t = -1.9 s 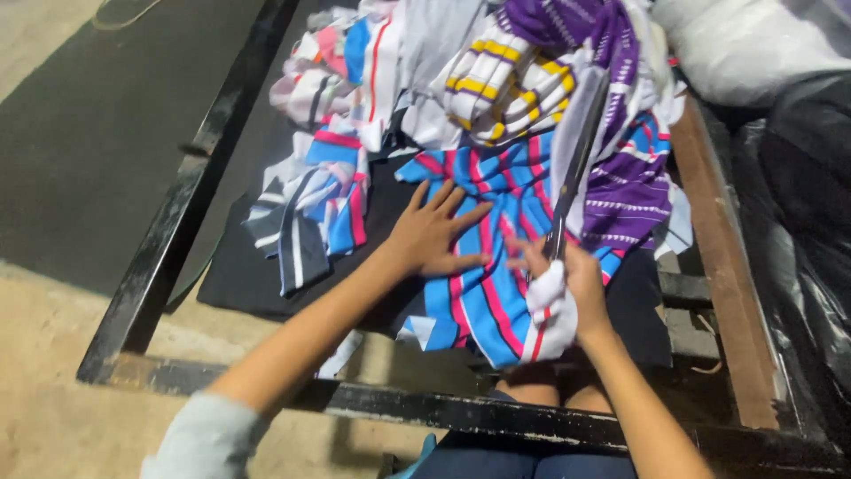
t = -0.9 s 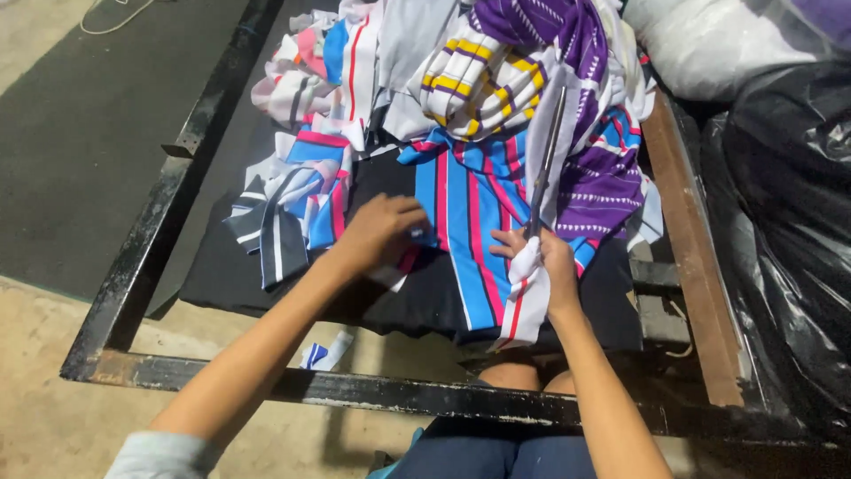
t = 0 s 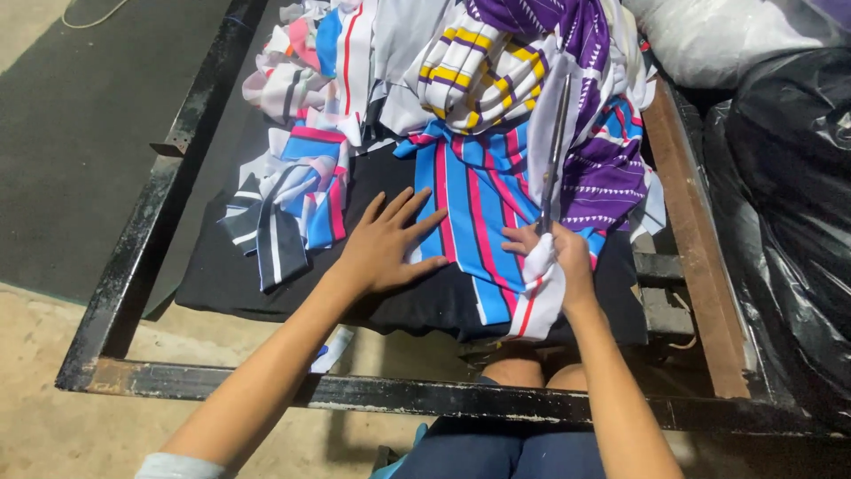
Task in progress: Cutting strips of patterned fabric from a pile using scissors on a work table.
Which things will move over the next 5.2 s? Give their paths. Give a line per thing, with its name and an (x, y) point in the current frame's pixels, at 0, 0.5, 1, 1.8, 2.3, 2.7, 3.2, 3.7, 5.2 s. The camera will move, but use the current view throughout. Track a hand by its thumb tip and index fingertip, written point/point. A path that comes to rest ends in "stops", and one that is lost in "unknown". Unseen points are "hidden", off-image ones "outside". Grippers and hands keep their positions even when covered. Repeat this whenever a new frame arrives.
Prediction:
large black scissors with cloth-wrapped handle: (548, 206) (561, 218) (509, 360) (489, 350) (486, 346) (482, 348) (482, 348) (479, 338) (472, 319)
left hand: (448, 262)/(446, 213) (447, 253)/(435, 199) stops
right hand: (522, 227)/(515, 252) (541, 250)/(532, 275) (525, 419)/(527, 444) (486, 376)/(487, 417) (484, 366)/(491, 409) (475, 374)/(482, 418) (458, 394)/(467, 420) (474, 363)/(489, 402) (462, 343)/(482, 398)

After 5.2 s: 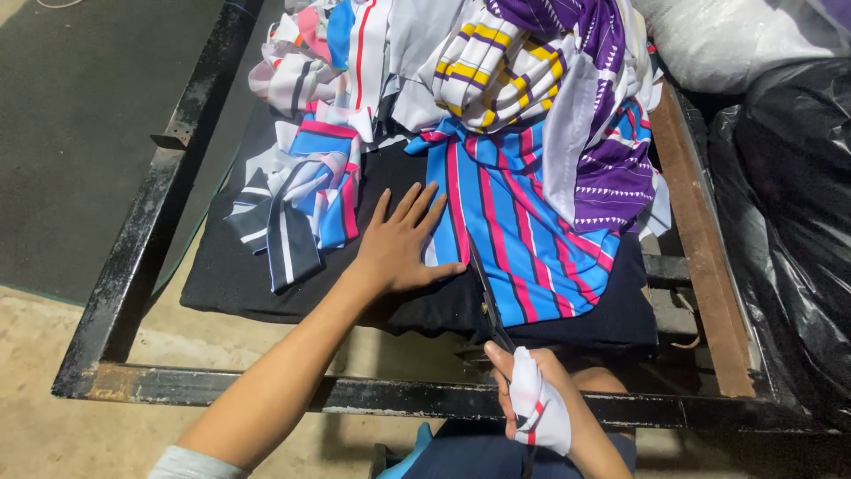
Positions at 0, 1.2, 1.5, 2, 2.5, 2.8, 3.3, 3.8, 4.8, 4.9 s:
large black scissors with cloth-wrapped handle: (493, 319) (488, 309) (490, 310) (487, 307) (482, 297) (484, 301) (546, 237) (550, 238) (532, 352) (530, 349)
blue fabric with pink stripes: (516, 221) (516, 221) (516, 221) (516, 221) (516, 221) (516, 221) (513, 222) (516, 226) (527, 237) (527, 237)
right hand: (483, 344)/(505, 400) (475, 328)/(496, 380) (474, 334)/(502, 385) (480, 332)/(497, 387) (469, 315)/(483, 372) (481, 324)/(495, 378) (537, 269)/(522, 301) (536, 267)/(546, 303) (538, 387)/(556, 438) (542, 385)/(561, 437)

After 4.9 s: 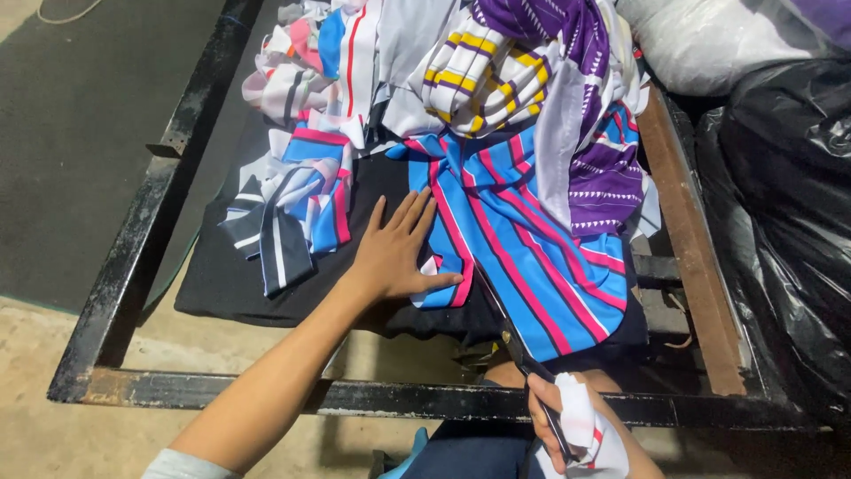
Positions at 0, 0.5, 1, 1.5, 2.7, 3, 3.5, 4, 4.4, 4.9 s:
large black scissors with cloth-wrapped handle: (519, 351) (518, 350) (517, 349) (511, 344) (509, 344) (508, 336) (498, 321) (501, 322) (499, 318) (503, 325)
right hand: (531, 387)/(550, 439) (544, 400)/(545, 432) (506, 381)/(549, 415) (505, 370)/(541, 417) (499, 371)/(539, 412) (518, 372)/(541, 410) (493, 346)/(521, 391) (513, 354)/(531, 393) (495, 345)/(527, 384) (500, 354)/(537, 383)

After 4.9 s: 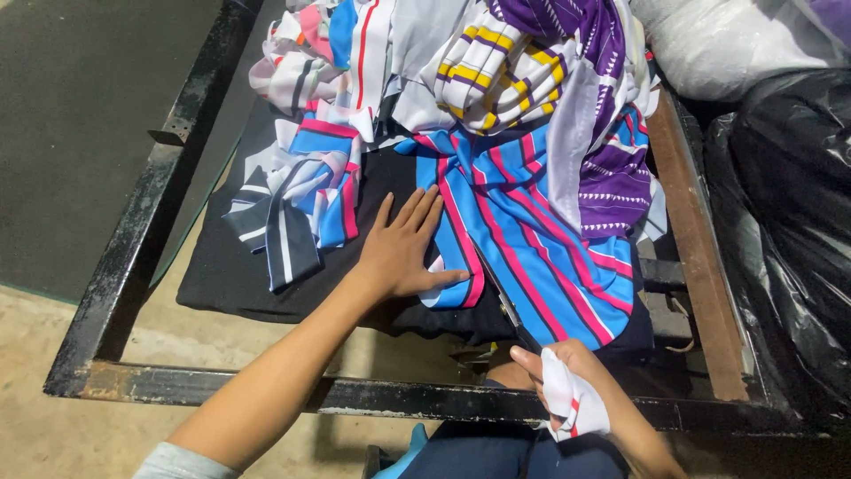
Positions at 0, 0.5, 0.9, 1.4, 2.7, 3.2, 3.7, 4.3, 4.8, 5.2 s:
large black scissors with cloth-wrapped handle: (515, 322) (510, 315) (507, 313) (530, 326) (555, 231) (543, 201) (549, 212) (572, 202) (593, 204) (592, 202)
blue fabric with pink stripes: (524, 237) (524, 237) (524, 237) (524, 237) (519, 234) (521, 219) (518, 226) (510, 226) (518, 226) (523, 225)
right hand: (511, 351)/(548, 381) (502, 340)/(537, 371) (501, 338)/(534, 376) (549, 372)/(564, 409) (540, 264)/(538, 300) (522, 226)/(529, 263) (532, 237)/(531, 269) (541, 220)/(542, 243) (566, 213)/(560, 240) (561, 213)/(556, 241)

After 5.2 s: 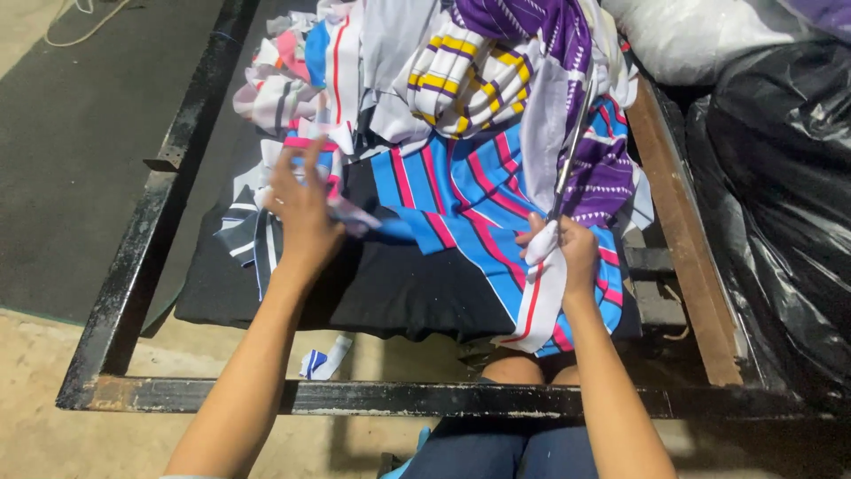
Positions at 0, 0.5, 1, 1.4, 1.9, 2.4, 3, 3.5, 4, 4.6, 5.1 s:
large black scissors with cloth-wrapped handle: (558, 197) (552, 205) (515, 226) (537, 212) (596, 203) (619, 198) (578, 197) (600, 195) (561, 197) (520, 212) (548, 216)
blue fabric with pink stripes: (492, 224) (484, 227) (482, 233) (459, 226) (460, 181) (485, 179) (481, 212) (471, 212) (496, 217) (505, 214) (508, 213)
left hand: (333, 212)/(317, 140) (440, 252)/(435, 237) (429, 253)/(428, 245) (403, 231)/(405, 191) (502, 168)/(498, 160) (470, 231)/(464, 208) (455, 234)/(455, 221) (544, 292)/(538, 259) (485, 217)/(467, 167) (464, 253)/(456, 193) (450, 252)/(439, 194)
right hand: (530, 210)/(528, 237) (525, 223)/(528, 254) (509, 260)/(513, 273) (521, 246)/(523, 258) (568, 221)/(548, 232) (579, 225)/(549, 230) (547, 229)/(537, 249) (554, 221)/(535, 231) (533, 231)/(522, 243) (501, 236)/(509, 248) (519, 263)/(523, 271)

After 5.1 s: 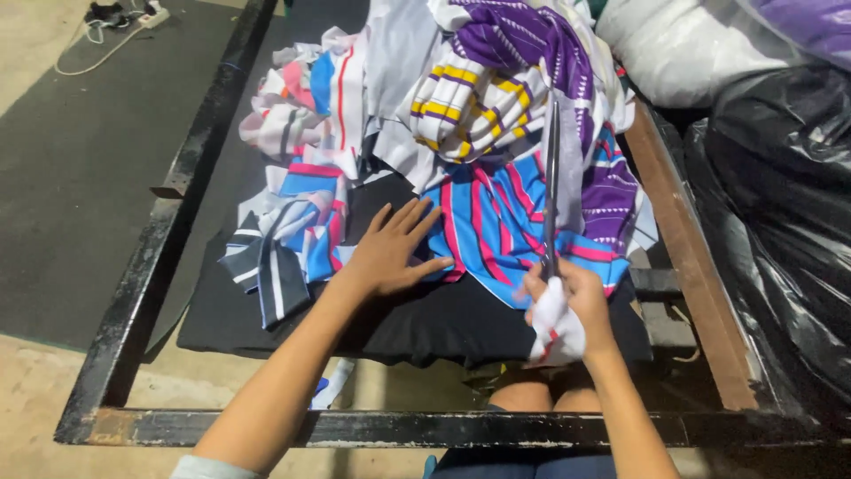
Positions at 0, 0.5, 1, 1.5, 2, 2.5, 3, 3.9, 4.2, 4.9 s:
large black scissors with cloth-wrapped handle: (551, 233) (511, 374) (490, 355) (481, 354) (479, 350) (475, 341) (470, 342) (469, 350) (463, 333) (472, 352)
right hand: (522, 280)/(526, 288) (529, 415)/(535, 449) (495, 379)/(501, 409) (470, 387)/(508, 419) (474, 381)/(490, 426) (461, 370)/(489, 425) (456, 370)/(482, 427) (462, 381)/(489, 424) (447, 356)/(473, 423) (466, 380)/(486, 428)

